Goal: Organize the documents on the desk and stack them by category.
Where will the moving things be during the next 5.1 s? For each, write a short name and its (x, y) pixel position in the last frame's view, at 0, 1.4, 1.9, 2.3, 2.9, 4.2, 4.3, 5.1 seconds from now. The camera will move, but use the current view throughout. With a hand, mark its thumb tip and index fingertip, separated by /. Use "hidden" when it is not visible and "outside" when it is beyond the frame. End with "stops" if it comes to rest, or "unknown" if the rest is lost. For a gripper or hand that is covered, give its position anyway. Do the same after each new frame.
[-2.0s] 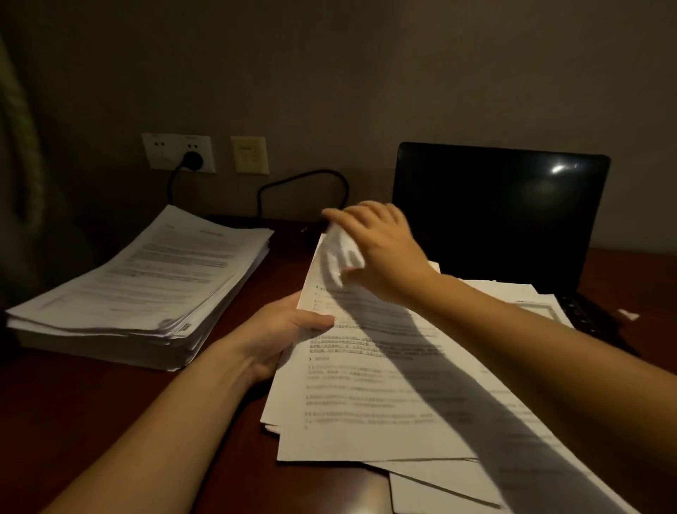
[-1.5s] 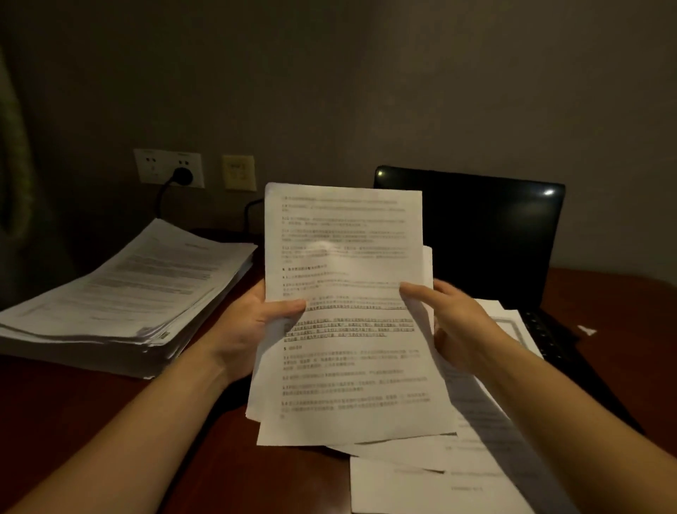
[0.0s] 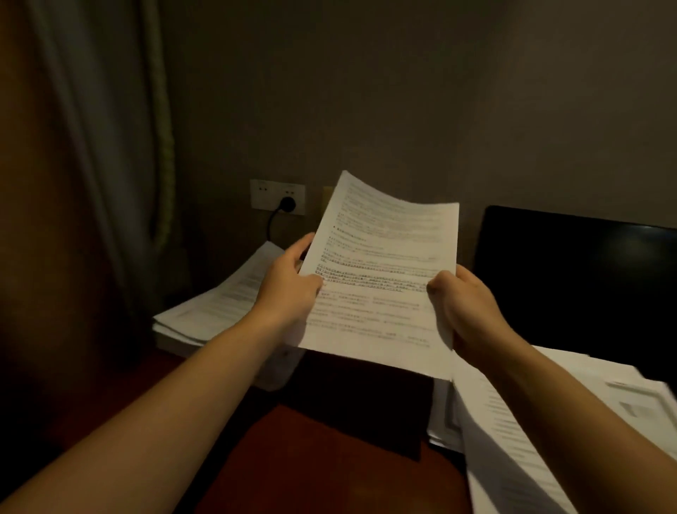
printed sheets with dense text: (379, 278) (258, 294) (275, 292) stops
printed sheets with bold headings: (540, 450) (540, 450) (630, 509) outside (590, 497) (581, 498) (586, 502) outside
left hand: (321, 278)/(316, 231) (320, 301)/(305, 263) (541, 424)/(527, 372) outside/(587, 424) (572, 465)/(526, 391) (527, 467)/(510, 417) outside/(541, 449) outside/(576, 460)
right hand: (430, 284)/(418, 274) (340, 295)/(356, 299) (577, 386)/(566, 378) outside/(676, 475) outside/(672, 464) outside outside outside

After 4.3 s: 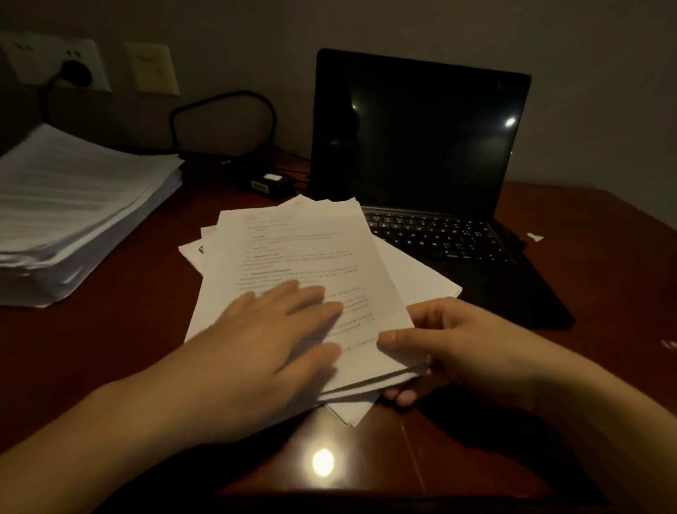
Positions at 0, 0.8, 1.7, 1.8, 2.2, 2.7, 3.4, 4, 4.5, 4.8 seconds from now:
printed sheets with bold headings: (301, 302) (276, 304) (271, 302) (274, 299) (271, 301) (269, 299) (269, 301) (331, 317) (349, 287) (358, 239)
left hand: (348, 332)/(347, 286) (360, 386)/(363, 283) (296, 318)/(342, 268) (333, 356)/(357, 315) (338, 349)/(347, 294) (327, 344)/(351, 297) (334, 375)/(348, 306) (344, 383)/(345, 261) (271, 242)/(272, 235) (285, 212)/(292, 178)
right hand: (379, 344)/(356, 348) (368, 342)/(384, 369) (368, 338)/(376, 370) (362, 333)/(379, 366) (367, 333)/(376, 365) (359, 329)/(370, 359) (365, 317)/(393, 363) (398, 293)/(383, 304) (432, 284)/(411, 274) (442, 242)/(426, 238)

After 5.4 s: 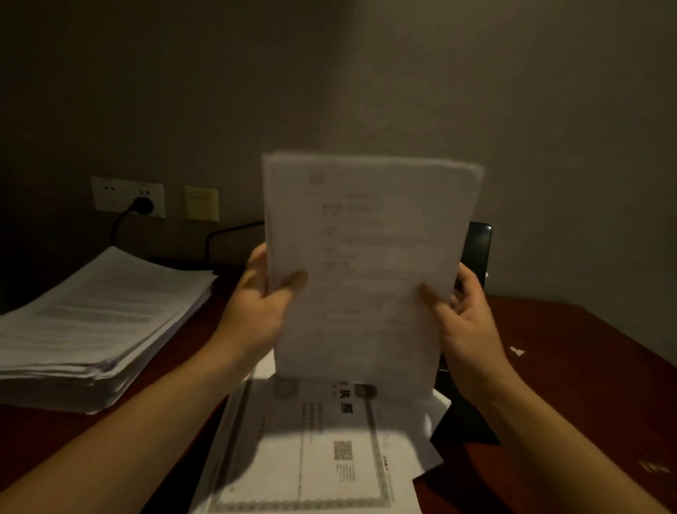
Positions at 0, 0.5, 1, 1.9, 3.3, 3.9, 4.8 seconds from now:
printed sheets with bold headings: (365, 270) (367, 277) (279, 259) (101, 313) (108, 305) stops
business license copies: (312, 440) (312, 440) (312, 440) (312, 440) (305, 411) (297, 416) (292, 417)
left hand: (302, 271)/(292, 237) (308, 316)/(312, 295) (213, 274)/(197, 231) (24, 309)/(45, 300) (358, 492)/(362, 415) (356, 482)/(360, 413) (300, 424)/(329, 372)
right hand: (423, 283)/(431, 258) (405, 316)/(405, 296) (330, 271)/(327, 261) (137, 328)/(150, 318) (391, 465)/(391, 412) (365, 466)/(379, 426) (381, 470)/(376, 442)

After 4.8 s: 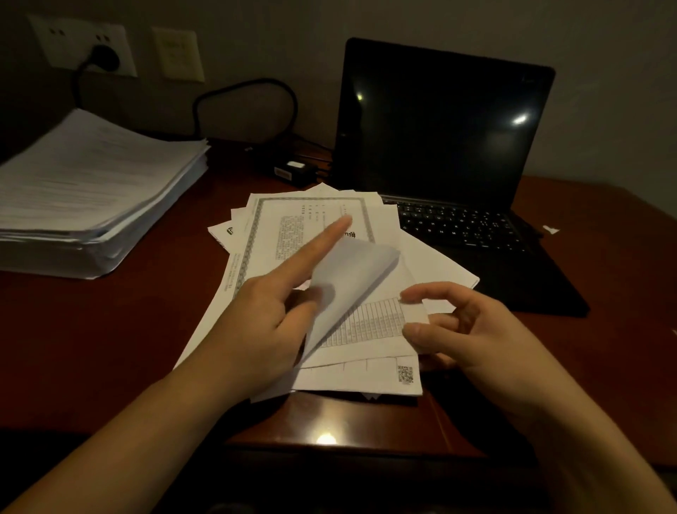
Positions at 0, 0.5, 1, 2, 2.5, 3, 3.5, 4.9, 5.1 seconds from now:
business license copies: (309, 281) (308, 284) (306, 285) (308, 284) (327, 270) (367, 276) (414, 238) (381, 138) (365, 125)
left hand: (319, 285)/(352, 225) (330, 290)/(353, 227) (327, 298)/(361, 238) (365, 389)/(369, 257) (336, 305)/(333, 208) (344, 280)/(341, 226) (332, 213)/(341, 196) (323, 165)/(316, 129) (301, 151)/(273, 80)
right hand: (407, 329)/(401, 305) (399, 328)/(411, 291) (402, 329)/(421, 319) (389, 316)/(436, 326) (449, 261)/(402, 307) (441, 297)/(434, 278) (500, 253)/(484, 243) (449, 158)/(437, 149) (435, 140)/(424, 133)

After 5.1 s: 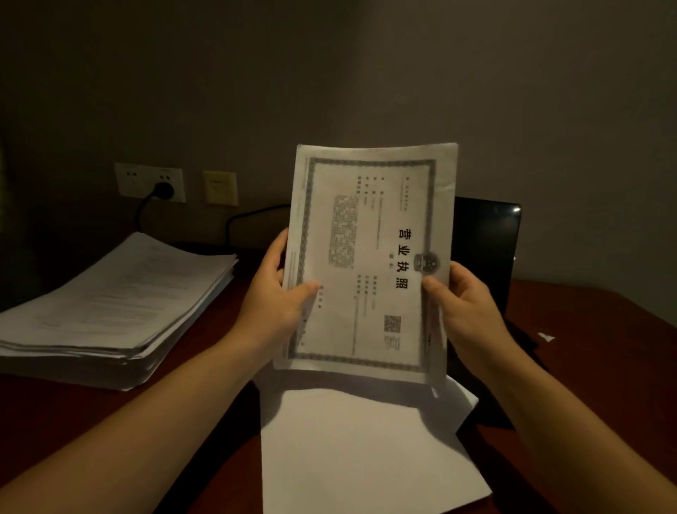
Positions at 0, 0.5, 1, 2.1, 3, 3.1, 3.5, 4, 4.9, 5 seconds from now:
business license copies: (367, 262) (259, 265) (123, 278) (107, 295) stops
letterhead forms with logo: (455, 403) (455, 403) (455, 403) (455, 403) (455, 403) (455, 403) (333, 319) (327, 296) (329, 320) (330, 333)
blank white sheet: (365, 445) (365, 445) (365, 445) (365, 445) (360, 430) (331, 435) (337, 434) (357, 437) (392, 400) (398, 403)
left hand: (315, 281)/(296, 229) (212, 265)/(205, 233) (89, 272)/(93, 225) (288, 349)/(292, 316) (353, 368)/(353, 334) (319, 346)/(309, 316) (312, 343)/(273, 305) (285, 332)/(292, 314) (294, 309)/(305, 305) (290, 308)/(305, 306)
right hand: (423, 275)/(415, 268) (329, 271)/(315, 263) (203, 286)/(196, 271) (331, 330)/(330, 331) (400, 381)/(420, 330) (399, 382)/(412, 329) (368, 377)/(393, 321) (370, 373)/(402, 308) (425, 324)/(420, 326) (427, 324)/(422, 328)

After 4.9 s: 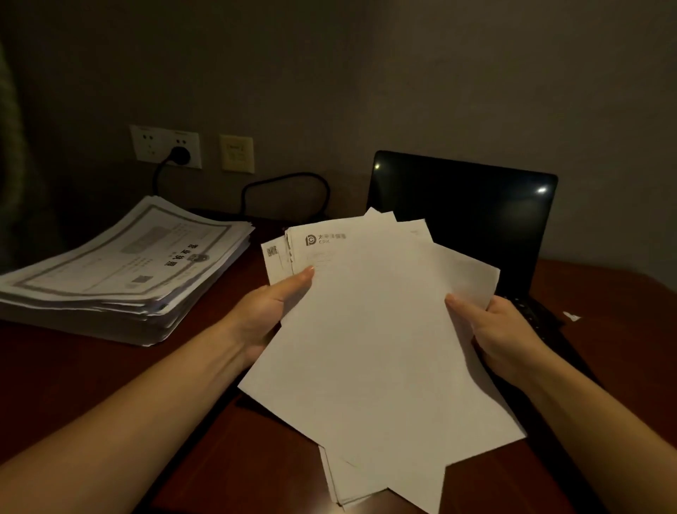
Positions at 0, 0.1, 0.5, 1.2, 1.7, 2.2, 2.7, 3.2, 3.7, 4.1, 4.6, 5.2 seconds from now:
letterhead forms with logo: (349, 286) (350, 300) (294, 306) (300, 259) (310, 257) (319, 255) (360, 304) (377, 294) (353, 256) (321, 198) (277, 198) (246, 194)
blank white sheet: (407, 371) (413, 374) (437, 353) (454, 363) (453, 361) (453, 359) (471, 354) (372, 432) hidden hidden hidden hidden
left hand: (313, 274)/(324, 271) (309, 273)/(324, 272) (266, 234)/(269, 234) (272, 201)/(296, 195) unknown
right hand: (448, 296)/(442, 297) (449, 296)/(444, 300) (448, 272)/(453, 271) (428, 269)/(427, 271) unknown

